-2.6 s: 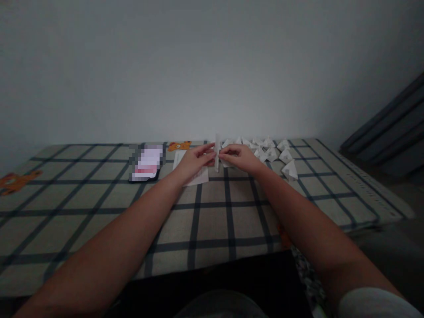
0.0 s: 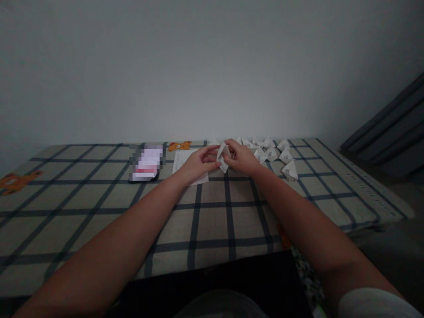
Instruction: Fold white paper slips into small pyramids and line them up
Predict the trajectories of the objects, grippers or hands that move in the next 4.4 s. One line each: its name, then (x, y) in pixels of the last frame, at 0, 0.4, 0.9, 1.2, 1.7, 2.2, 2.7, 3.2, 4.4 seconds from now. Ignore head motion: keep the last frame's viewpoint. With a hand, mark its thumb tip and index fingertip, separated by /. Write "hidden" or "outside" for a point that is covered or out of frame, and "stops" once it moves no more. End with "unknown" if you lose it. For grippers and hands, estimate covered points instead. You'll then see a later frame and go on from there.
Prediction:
left hand: (221, 165)/(221, 147) (221, 166)/(222, 149) (217, 153)/(221, 152) (218, 156)/(220, 155) (214, 151)/(215, 148) (212, 148)/(212, 144) (212, 148)/(213, 151) (213, 150)/(214, 153) (214, 153)/(208, 158)
right hand: (224, 158)/(221, 149) (224, 158)/(222, 148) (219, 159)/(218, 156) (220, 158)/(220, 154) (225, 152)/(222, 148) (219, 152)/(219, 152) (220, 152)/(221, 158) (221, 150)/(222, 158) (220, 153)/(226, 156)

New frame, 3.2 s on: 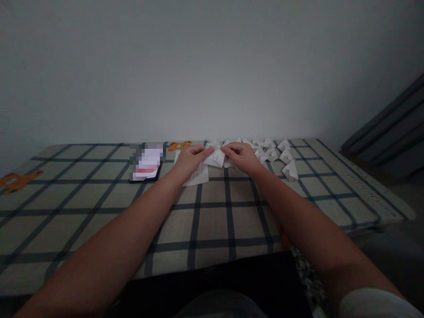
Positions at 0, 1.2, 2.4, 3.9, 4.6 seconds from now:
right hand: (222, 150)/(223, 158) (220, 153)/(227, 156) (226, 152)/(218, 151) (221, 153)/(228, 158) (222, 150)/(220, 156)

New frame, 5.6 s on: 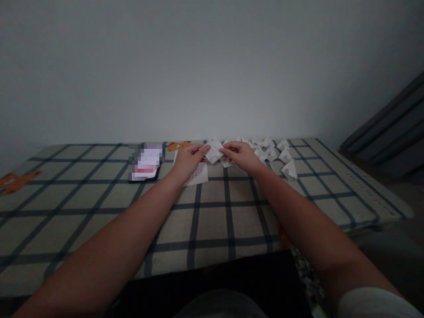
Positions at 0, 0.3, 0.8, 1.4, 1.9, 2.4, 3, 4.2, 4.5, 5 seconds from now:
left hand: (210, 147)/(213, 148) (209, 145)/(211, 147) (211, 147)/(212, 148) (209, 145)/(210, 147) (201, 138)/(214, 151) (207, 146)/(209, 140) (213, 152)/(216, 144) (215, 155)/(215, 139) (213, 153)/(214, 147) (214, 150)/(214, 146)
right hand: (220, 151)/(219, 153) (223, 147)/(222, 149) (223, 149)/(219, 146) (223, 148)/(219, 142) (223, 150)/(221, 149) (219, 158)/(216, 148) (222, 149)/(218, 148) (226, 148)/(219, 146) (226, 151)/(217, 146) (225, 149)/(220, 151)

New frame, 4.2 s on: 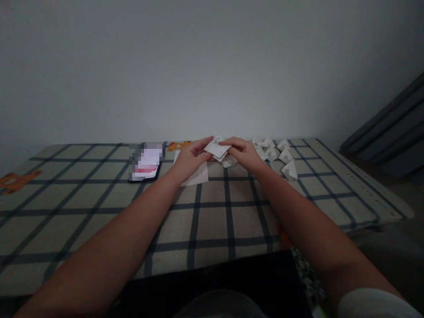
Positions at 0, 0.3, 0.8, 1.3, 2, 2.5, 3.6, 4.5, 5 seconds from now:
white folded paper slip: (217, 148) (218, 151) (219, 151) (219, 155) (216, 160) (215, 156) (216, 155) (217, 155) (220, 156)
left hand: (215, 155)/(215, 139) (213, 153)/(214, 147) (214, 150)/(215, 146) (213, 152)/(212, 139) (216, 154)/(216, 154) (211, 148)/(213, 150) (212, 149)/(211, 150) (212, 149)/(210, 150) (215, 154)/(213, 154)
right hand: (226, 148)/(219, 146) (226, 151)/(217, 146) (225, 149)/(220, 151) (223, 149)/(221, 150) (219, 156)/(218, 153) (222, 151)/(220, 153) (223, 148)/(222, 152) (224, 146)/(222, 152) (222, 151)/(221, 154)

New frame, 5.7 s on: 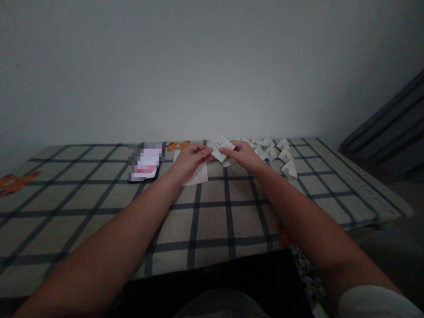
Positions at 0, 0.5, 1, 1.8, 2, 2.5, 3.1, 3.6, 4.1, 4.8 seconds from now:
white folded paper slip: (222, 149) (219, 144) (217, 152) (210, 147) (210, 146) (213, 147) (213, 146) (213, 148) (215, 150) (216, 146)
right hand: (221, 150)/(221, 153) (223, 146)/(222, 137) (218, 156)/(219, 159) (220, 153)/(221, 160) (221, 153)/(223, 160) (223, 152)/(226, 157) (223, 150)/(225, 154) (223, 148)/(221, 146) stops

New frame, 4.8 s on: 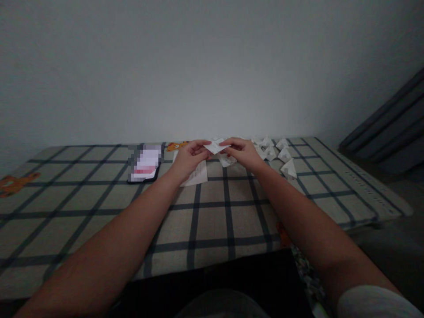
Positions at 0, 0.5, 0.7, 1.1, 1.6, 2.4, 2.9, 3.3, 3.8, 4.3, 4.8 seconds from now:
white folded paper slip: (215, 147) (216, 147) (217, 150) (217, 151) (215, 157) (217, 159) (217, 159) (218, 157) (217, 150) stops
left hand: (212, 153)/(211, 144) (212, 153)/(212, 149) (213, 152)/(212, 152) (216, 154)/(215, 143) (216, 155)/(214, 157) (218, 157)/(216, 151) (218, 156)/(215, 154) (215, 153)/(214, 153) (213, 151)/(211, 150) stops
right hand: (224, 151)/(220, 146) (222, 152)/(219, 150) (223, 148)/(221, 153) (221, 150)/(222, 158) (219, 153)/(219, 151) (219, 153)/(220, 155) (218, 154)/(220, 153) (222, 145)/(225, 154) (220, 151)/(222, 158) stops

